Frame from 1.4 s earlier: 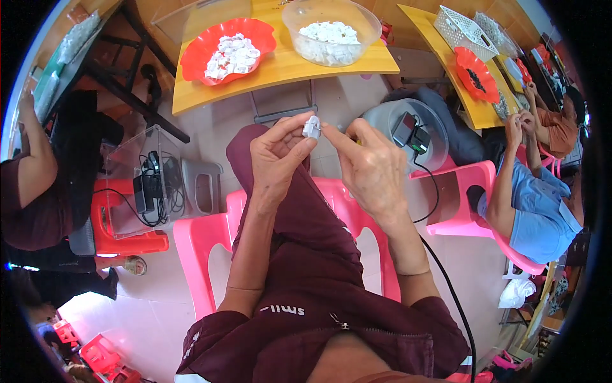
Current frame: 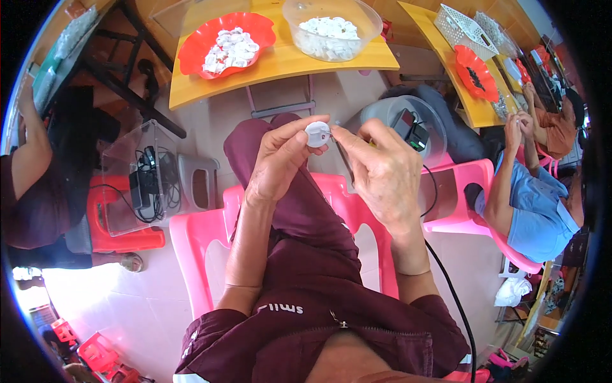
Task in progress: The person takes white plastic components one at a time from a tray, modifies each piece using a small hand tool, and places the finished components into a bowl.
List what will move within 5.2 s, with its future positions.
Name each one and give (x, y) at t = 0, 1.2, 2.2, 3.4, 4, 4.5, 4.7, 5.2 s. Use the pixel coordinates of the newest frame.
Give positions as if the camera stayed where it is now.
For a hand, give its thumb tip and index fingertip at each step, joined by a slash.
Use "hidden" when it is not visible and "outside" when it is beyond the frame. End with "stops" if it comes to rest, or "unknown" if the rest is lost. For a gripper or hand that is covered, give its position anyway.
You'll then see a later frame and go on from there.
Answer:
round white plastic component: (318, 134) (321, 138) (325, 139) (327, 130) (325, 128) (327, 129) stops
left hand: (304, 133)/(323, 118) (312, 133)/(331, 129) (305, 130)/(337, 122) (317, 135)/(322, 114) (322, 138)/(321, 115) (320, 133)/(325, 117) (317, 133)/(322, 117) unknown
right hand: (353, 148)/(341, 129) (349, 155)/(342, 138) (363, 154)/(356, 139) (358, 145)/(352, 133) (352, 152)/(346, 134) (358, 156)/(353, 139) stops

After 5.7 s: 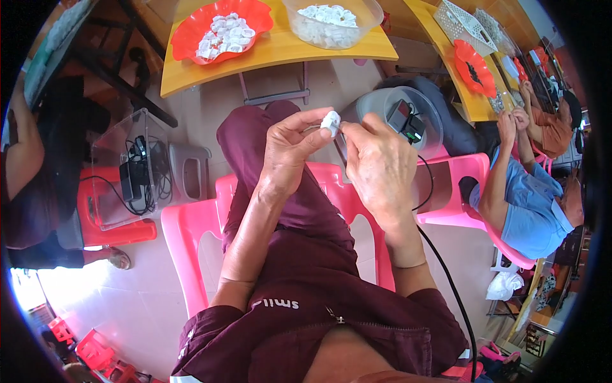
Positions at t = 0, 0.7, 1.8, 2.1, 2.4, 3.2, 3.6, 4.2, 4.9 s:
small yellow-handled screwdriver: (339, 127) (340, 124) (332, 123) (353, 134) (341, 148) (338, 160) (337, 159) (323, 148) (355, 147)
round white plastic component: (331, 123) (331, 120) (323, 118) (301, 96) outside hidden hidden hidden hidden
round white plastic component: hidden hidden hidden hidden hidden hidden (227, 19) (270, 52) (309, 111)
left hand: (327, 131)/(327, 110) (325, 128)/(327, 105) (323, 129)/(321, 105) (301, 100)/(303, 85) (331, 3)/outside (232, 23)/(222, 23) (226, 20)/(218, 19) (264, 61)/(267, 35) (305, 124)/(301, 95)
right hand: (353, 140)/(352, 133) (355, 139)/(353, 127) (347, 130)/(345, 127) (345, 126)/(340, 120) (331, 146)/(327, 138) (326, 153)/(323, 146) (323, 151)/(321, 144) (325, 150)/(320, 145) (344, 124)/(337, 115)

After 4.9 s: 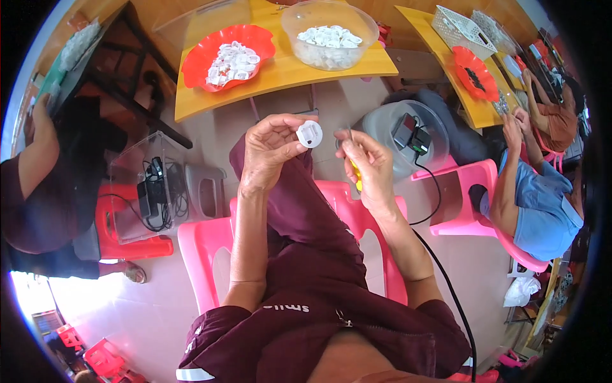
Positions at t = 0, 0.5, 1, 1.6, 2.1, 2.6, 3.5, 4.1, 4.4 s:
small yellow-handled screwdriver: (356, 165) (361, 130) (359, 127) (363, 123) (365, 121) (368, 132) (323, 129) (323, 133) (325, 139)
round white plastic component: (310, 134) (323, 135) (328, 136) (329, 130) (327, 131) (317, 127) (311, 129) (312, 134) (317, 140)
left hand: (306, 147)/(301, 120) (316, 145)/(316, 126) (312, 132)/(323, 123) (319, 135)/(326, 119) (313, 133)/(323, 121) (304, 130)/(312, 118) (303, 135)/(305, 114) (305, 134)/(310, 119) (314, 141)/(317, 129)
right hand: (344, 144)/(338, 135) (337, 127)/(333, 124) (335, 129)/(333, 122) (340, 122)/(336, 115) (343, 118)/(338, 112) (346, 123)/(337, 107) (340, 139)/(330, 125) (343, 141)/(333, 131) (346, 152)/(338, 143)

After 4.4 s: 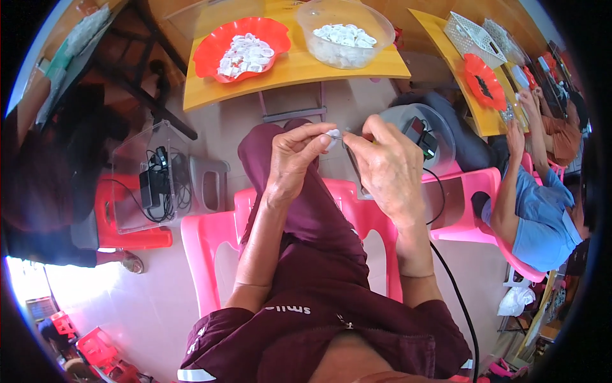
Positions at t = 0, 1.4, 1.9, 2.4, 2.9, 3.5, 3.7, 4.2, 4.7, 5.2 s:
small yellow-handled screwdriver: (340, 138) (353, 163) (353, 168) (352, 167) (346, 147) (355, 147) (355, 155) (388, 141) (394, 163) (392, 165)
round white plastic component: hidden hidden hidden hidden (309, 90) (324, 124) (323, 123) (341, 114) (336, 123) (342, 130)
left hand: (329, 139)/(332, 127) (240, 25)/(237, 24) (240, 42)/(238, 37) (236, 33)/(235, 31) (287, 87)/(304, 75) (302, 117)/(322, 110) (302, 116)/(320, 111) (317, 102)/(336, 102) (321, 112)/(333, 110) (323, 113)/(342, 121)
right hand: (360, 152)/(354, 142) (343, 158)/(341, 148) (343, 163)/(340, 154) (341, 162)/(338, 154) (346, 152)/(342, 146) (355, 148)/(348, 139) (357, 148)/(351, 136) (384, 139)/(381, 119) (374, 148)/(372, 129) (376, 151)/(374, 132)

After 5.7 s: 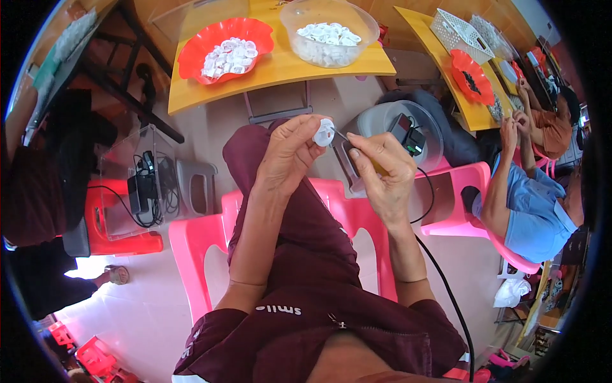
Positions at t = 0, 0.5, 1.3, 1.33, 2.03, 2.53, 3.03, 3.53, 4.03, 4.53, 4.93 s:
small yellow-handled screwdriver: (367, 158) (342, 143) (341, 141) (341, 140) (344, 140) (344, 146) (343, 149) (343, 153) (342, 152) (340, 150) (353, 158)
round white plastic component: (324, 132) (325, 132) (322, 129) (322, 128) (328, 135) (327, 142) (328, 146) (329, 149) (325, 145) (323, 148) (325, 152)
left hand: (311, 119)/(323, 117) (318, 121)/(326, 119) (316, 121)/(320, 116) (316, 120)/(320, 116) (319, 124)/(331, 121) (321, 129)/(332, 130) (326, 133)/(333, 135) (328, 138)/(335, 139) (323, 131)/(332, 134) (321, 134)/(330, 137) (326, 139)/(332, 142)
right hand: (357, 153)/(354, 136) (353, 156)/(351, 143) (352, 162)/(351, 144) (353, 161)/(351, 144) (357, 160)/(355, 143) (361, 162)/(357, 148) (363, 165)/(355, 150) (363, 169)/(355, 153) unknown

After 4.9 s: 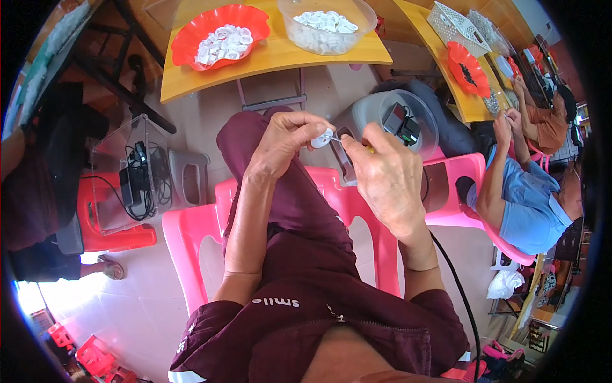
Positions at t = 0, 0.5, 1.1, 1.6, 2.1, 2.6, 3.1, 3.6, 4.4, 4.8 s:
small yellow-handled screwdriver: (352, 144) (331, 138) (328, 132) (332, 158) (322, 152) (316, 152) (327, 160) (355, 140) (361, 135) (353, 122)
round white plastic component: (322, 137) (318, 135) (316, 125) hidden hidden hidden hidden hidden hidden hidden
round white plastic component: hidden hidden hidden hidden hidden hidden (208, 17) (321, 113) (312, 102) (308, 95)
left hand: (323, 124)/(330, 128) (321, 126)/(325, 127) (316, 115)/(321, 117) outside (212, 14)/(208, 14) (214, 36)/(216, 31) (209, 19)/(205, 17) (321, 115)/(323, 98) (296, 101)/(311, 86) (278, 92)/(305, 78)
right hand: (358, 158)/(352, 140) (349, 156)/(349, 144) (342, 147)/(339, 133) (329, 156)/(326, 144) (325, 157)/(323, 146) (323, 159)/(321, 149) (323, 160)/(321, 150) (330, 138)/(346, 102) (335, 136)/(350, 96) (354, 127)/(348, 109)

